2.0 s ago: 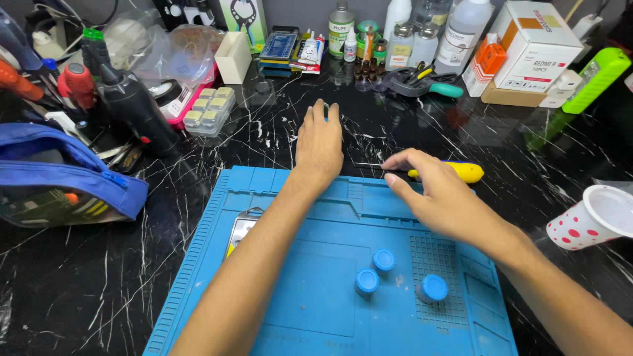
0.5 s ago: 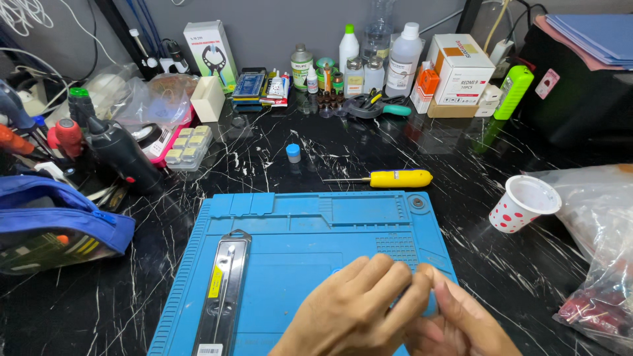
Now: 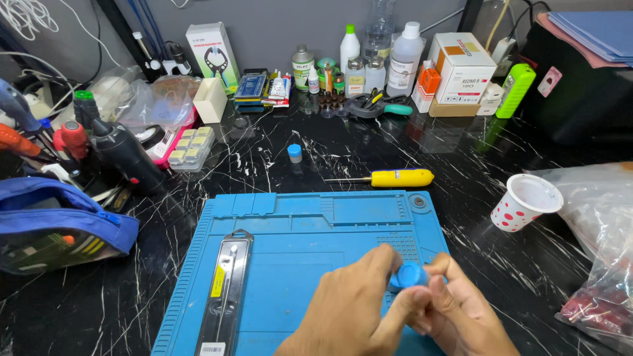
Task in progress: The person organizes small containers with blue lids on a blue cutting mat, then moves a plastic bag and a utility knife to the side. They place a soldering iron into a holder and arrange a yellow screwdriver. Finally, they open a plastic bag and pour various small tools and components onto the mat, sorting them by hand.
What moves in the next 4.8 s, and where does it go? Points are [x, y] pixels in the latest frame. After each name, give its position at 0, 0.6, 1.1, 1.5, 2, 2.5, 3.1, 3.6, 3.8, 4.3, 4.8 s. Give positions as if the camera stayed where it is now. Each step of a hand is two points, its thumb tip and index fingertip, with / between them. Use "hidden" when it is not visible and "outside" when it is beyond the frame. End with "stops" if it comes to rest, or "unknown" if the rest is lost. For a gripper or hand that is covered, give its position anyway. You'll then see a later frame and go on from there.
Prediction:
small container with blue lid: [411, 278] [417, 283] [415, 281] [424, 277] [420, 277] [426, 279] [462, 299] [426, 278] [422, 284] [419, 289] [414, 283]
left hand: [422, 288]/[395, 279] [408, 258]/[409, 315] [407, 262]/[390, 293] [420, 269]/[408, 256] [414, 284]/[417, 267] [398, 242]/[386, 284] [393, 276]/[404, 253] [404, 282]/[413, 260] [408, 287]/[415, 266] [415, 294]/[416, 275] [401, 286]/[407, 266]
right hand: [434, 280]/[428, 293] [424, 294]/[417, 277] [410, 299]/[420, 279] [427, 295]/[436, 273] [435, 293]/[433, 281] [425, 287]/[439, 287] [447, 314]/[481, 297] [420, 294]/[435, 276] [426, 301]/[430, 278] [437, 280]/[436, 296] [423, 300]/[415, 270]

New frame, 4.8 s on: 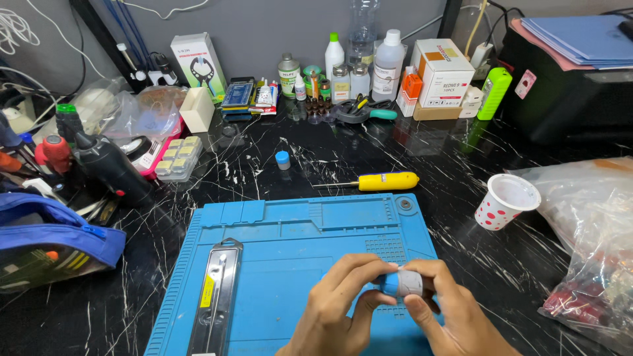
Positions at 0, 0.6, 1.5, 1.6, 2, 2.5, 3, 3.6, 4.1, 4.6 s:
small container with blue lid: [403, 284] [402, 283] [397, 285] [402, 281] [408, 277] [395, 276] [406, 265] [400, 267] [401, 271] [409, 281]
left hand: [389, 287]/[395, 267] [394, 293]/[393, 268] [390, 292]/[391, 273] [394, 291]/[398, 267] [387, 262]/[394, 270] [389, 244]/[358, 280] [386, 270]/[400, 245] [388, 257]/[393, 271] [388, 260]/[396, 265] [388, 285]/[406, 266]
right hand: [412, 301]/[405, 271] [406, 281]/[407, 306] [410, 273]/[422, 319] [410, 268]/[430, 312] [407, 281]/[408, 300] [410, 271]/[400, 259] [404, 281]/[402, 270] [413, 267]/[396, 249] [401, 289]/[407, 261] [420, 253]/[414, 280]

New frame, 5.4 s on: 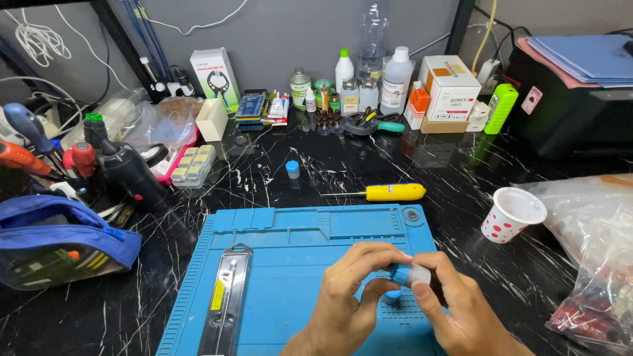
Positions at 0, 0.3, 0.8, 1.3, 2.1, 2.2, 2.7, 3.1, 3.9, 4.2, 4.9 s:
small container with blue lid: [411, 275] [411, 274] [412, 276] [361, 237] [303, 185] [298, 187] [290, 193] [284, 198] stops
small container with blue lid: [393, 296] [393, 296] [393, 296] [393, 296] [393, 296] [393, 296] [393, 296] [393, 293] [378, 274] [388, 272] [393, 255]
left hand: [389, 279]/[408, 260] [389, 277]/[408, 260] [392, 278]/[409, 258] [349, 245]/[357, 223] [295, 186]/[297, 162] [291, 189]/[296, 169] [281, 206]/[293, 182] [340, 301]/[349, 281] [359, 276]/[386, 253] [373, 277]/[382, 258] [374, 239]/[370, 271]
right hand: [417, 285]/[408, 269] [411, 281]/[404, 270] [412, 247]/[428, 302] [369, 213]/[360, 268] [304, 192]/[297, 172] [300, 194]/[296, 174] [317, 217]/[312, 207] [393, 318]/[382, 292] [394, 269]/[379, 302] [400, 252]/[398, 269] [403, 269]/[403, 256]

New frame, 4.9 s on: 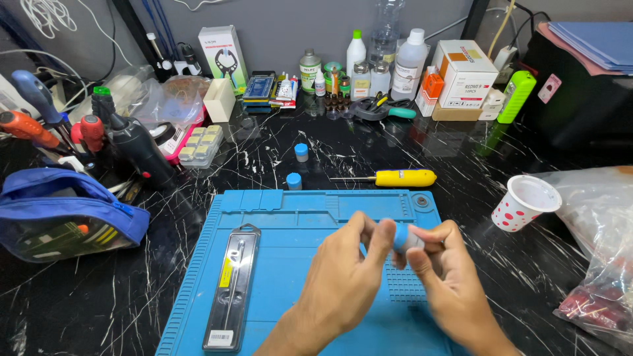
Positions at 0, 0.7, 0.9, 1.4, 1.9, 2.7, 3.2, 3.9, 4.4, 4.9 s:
small container with blue lid: [407, 239] [404, 254] [401, 256] [412, 249] [409, 255] [419, 245] [420, 251] [420, 253] [415, 254] [445, 282]
left hand: [390, 221]/[383, 254] [396, 232]/[388, 263] [381, 245]/[376, 258] [393, 246]/[416, 221] [402, 251]/[414, 232] [415, 232]/[407, 219] [409, 233]/[430, 224] [421, 230]/[403, 235] [411, 249]/[419, 227] [369, 233]/[379, 207]
right hand: [416, 254]/[415, 242] [402, 269]/[410, 249] [401, 273]/[409, 256] [432, 242]/[411, 244] [428, 245]/[399, 237] [418, 257]/[430, 247] [434, 239]/[405, 235] [413, 267]/[429, 259] [423, 268]/[432, 261] [436, 297]/[456, 261]

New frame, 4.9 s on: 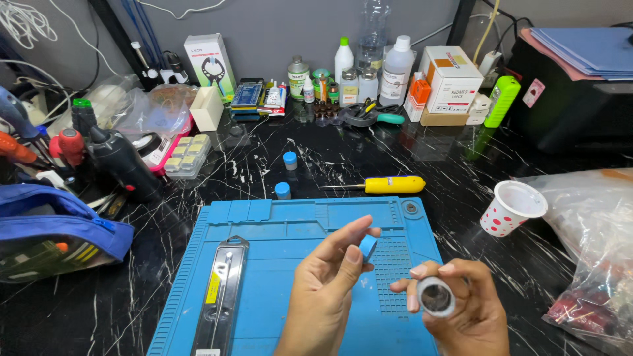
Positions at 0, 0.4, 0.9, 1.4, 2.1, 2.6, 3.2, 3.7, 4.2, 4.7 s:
small container with blue lid: [435, 296] [449, 315] [412, 275] [408, 278] [396, 284] [400, 278] [409, 271] [408, 281] [401, 273] [393, 275]
left hand: [358, 248]/[368, 220] [369, 269]/[383, 242] [387, 267]/[392, 247] [393, 276]/[403, 264] [379, 280]/[383, 275] [385, 272]/[386, 261] [392, 258]/[395, 265] [399, 285]/[395, 290] [386, 275]/[386, 278] [384, 275]/[387, 282]
right hand: [426, 312]/[446, 274] [436, 331]/[453, 293] [404, 292]/[414, 260] [407, 292]/[406, 261] [409, 279]/[397, 288] [401, 301]/[407, 273] [424, 289]/[407, 274] [434, 277]/[397, 284] [402, 287]/[388, 259] [405, 256]/[392, 283]

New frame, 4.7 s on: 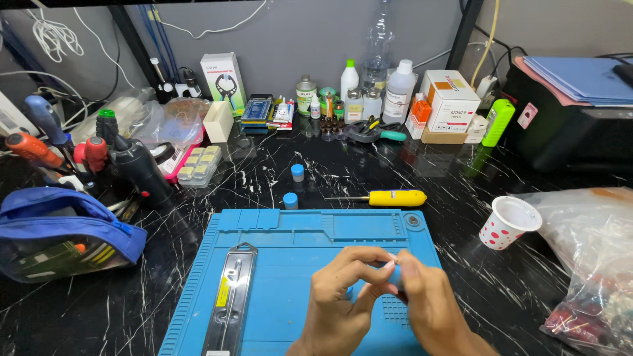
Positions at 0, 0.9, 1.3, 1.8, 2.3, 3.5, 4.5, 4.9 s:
small container with blue lid: [396, 277] [318, 196] [305, 197] stops
small container with blue lid: [298, 172] [298, 172] [298, 172] [298, 172] [305, 169] hidden [372, 263] [372, 263]
small container with blue lid: [349, 293] [349, 293] [349, 293] [349, 293] [349, 293] [372, 274] [384, 299] [407, 288]
left hand: [388, 275]/[391, 281] [288, 203]/[291, 184] [282, 206]/[285, 190] [289, 208]/[283, 184] [302, 213]/[306, 193] [375, 283]/[375, 254] [383, 308]/[385, 286] [386, 286]/[406, 263]
right hand: [407, 261]/[395, 287] [315, 211]/[309, 186] [305, 206]/[300, 187] [299, 163]/[298, 161] [303, 174]/[302, 162] [383, 262]/[365, 276] [394, 271]/[411, 295] [399, 259]/[409, 282]

